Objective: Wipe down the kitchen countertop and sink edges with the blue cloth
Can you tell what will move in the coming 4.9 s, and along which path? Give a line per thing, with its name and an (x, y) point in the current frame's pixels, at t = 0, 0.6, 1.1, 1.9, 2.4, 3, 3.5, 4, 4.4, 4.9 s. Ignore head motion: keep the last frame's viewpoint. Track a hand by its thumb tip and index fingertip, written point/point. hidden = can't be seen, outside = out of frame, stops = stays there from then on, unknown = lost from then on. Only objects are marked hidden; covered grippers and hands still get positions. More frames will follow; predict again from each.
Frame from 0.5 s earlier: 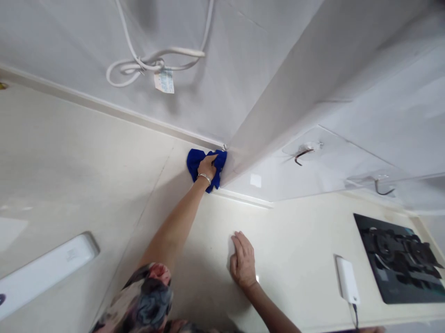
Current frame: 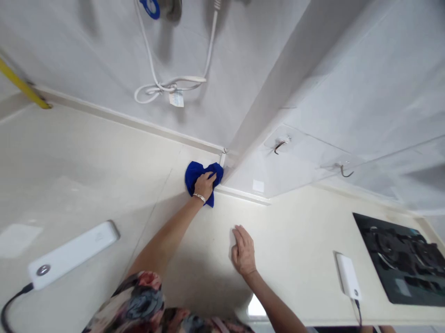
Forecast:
blue cloth: (204, 180) (204, 197) (206, 201) (211, 209) (212, 202) (210, 198) (210, 193) (210, 190) (211, 175) (210, 183)
left hand: (209, 181)/(217, 174) (216, 194)/(216, 186) unknown

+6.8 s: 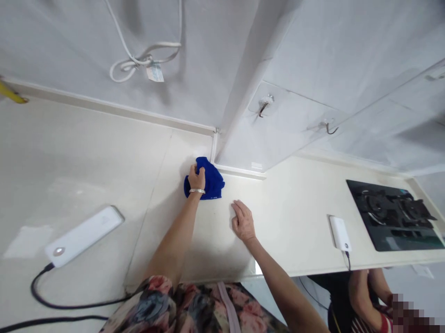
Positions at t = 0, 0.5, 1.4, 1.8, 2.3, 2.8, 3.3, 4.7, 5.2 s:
blue cloth: (207, 180) (208, 182) (209, 182) (210, 182) (208, 184) (210, 187) (214, 182) (238, 202) (251, 191)
left hand: (201, 167)/(201, 165) (212, 165)/(205, 163) (209, 167)/(205, 165) (211, 165)/(208, 164) (206, 167)/(203, 165) (205, 169)/(204, 168) (210, 162)/(209, 163) (174, 187)/(160, 179) (175, 187)/(160, 179)
right hand: (237, 218)/(232, 205) (237, 219)/(232, 205) (238, 219)/(232, 205) (238, 219)/(232, 204) (238, 218)/(232, 205) (237, 218)/(231, 205) (237, 218)/(231, 204) (269, 190)/(265, 189) (263, 177)/(262, 173)

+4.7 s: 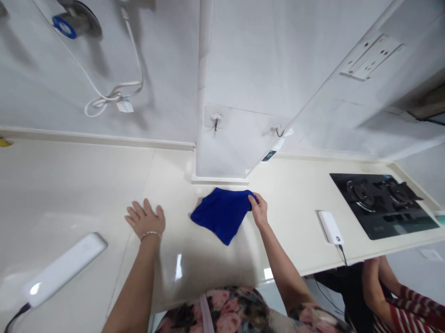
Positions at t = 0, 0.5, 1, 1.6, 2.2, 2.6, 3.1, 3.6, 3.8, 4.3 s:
blue cloth: (223, 212) (236, 199) (239, 197) (226, 192) (227, 195) (227, 202) (230, 211) (227, 217) stops
right hand: (251, 195)/(248, 195) (245, 184)/(245, 180) (230, 187)/(232, 179) (209, 188)/(210, 179) (219, 184)/(219, 178) (224, 192)/(223, 191) (232, 193)/(236, 198) (241, 201)/(240, 201) (243, 197)/(242, 198) (237, 197)/(237, 192)

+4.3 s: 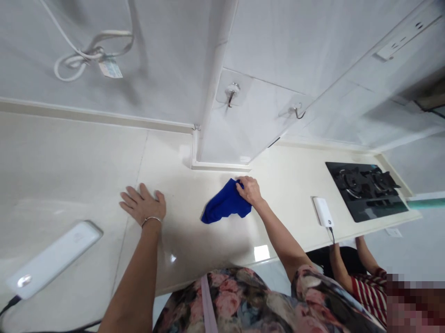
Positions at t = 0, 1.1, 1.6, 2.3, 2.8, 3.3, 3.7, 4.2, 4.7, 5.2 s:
blue cloth: (228, 202) (226, 195) (221, 190) (218, 189) (209, 189) (207, 188) (209, 189) (215, 184) (211, 186) (211, 187)
right hand: (238, 184)/(237, 179) (245, 168)/(243, 164) (227, 173)/(225, 167) (214, 171)/(211, 168) (197, 170)/(194, 167) (195, 169)/(191, 166) (218, 171)/(211, 168) (219, 170)/(214, 167) (206, 169)/(202, 169) (212, 167)/(208, 167)

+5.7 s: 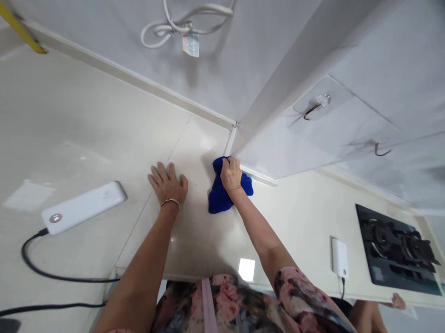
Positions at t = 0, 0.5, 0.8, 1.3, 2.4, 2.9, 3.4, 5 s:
blue cloth: (227, 185) (228, 187) (242, 186) (248, 185) (261, 188) stops
right hand: (227, 163)/(222, 162) (246, 172)/(242, 166) (265, 180)/(262, 174) (273, 183)/(271, 177) (277, 175)/(275, 175) (279, 167)/(275, 169) (279, 167)/(274, 170) (279, 170)/(274, 173)

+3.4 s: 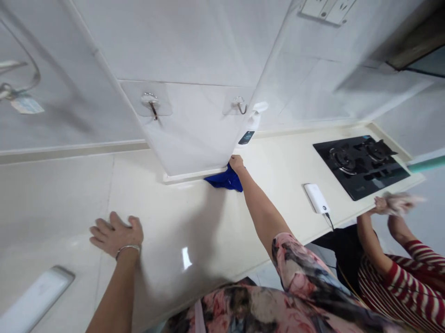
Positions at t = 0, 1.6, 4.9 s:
blue cloth: (227, 179) (228, 181) (238, 220)
right hand: (228, 156)/(226, 160) (228, 158)/(227, 163) (250, 267)/(229, 264)

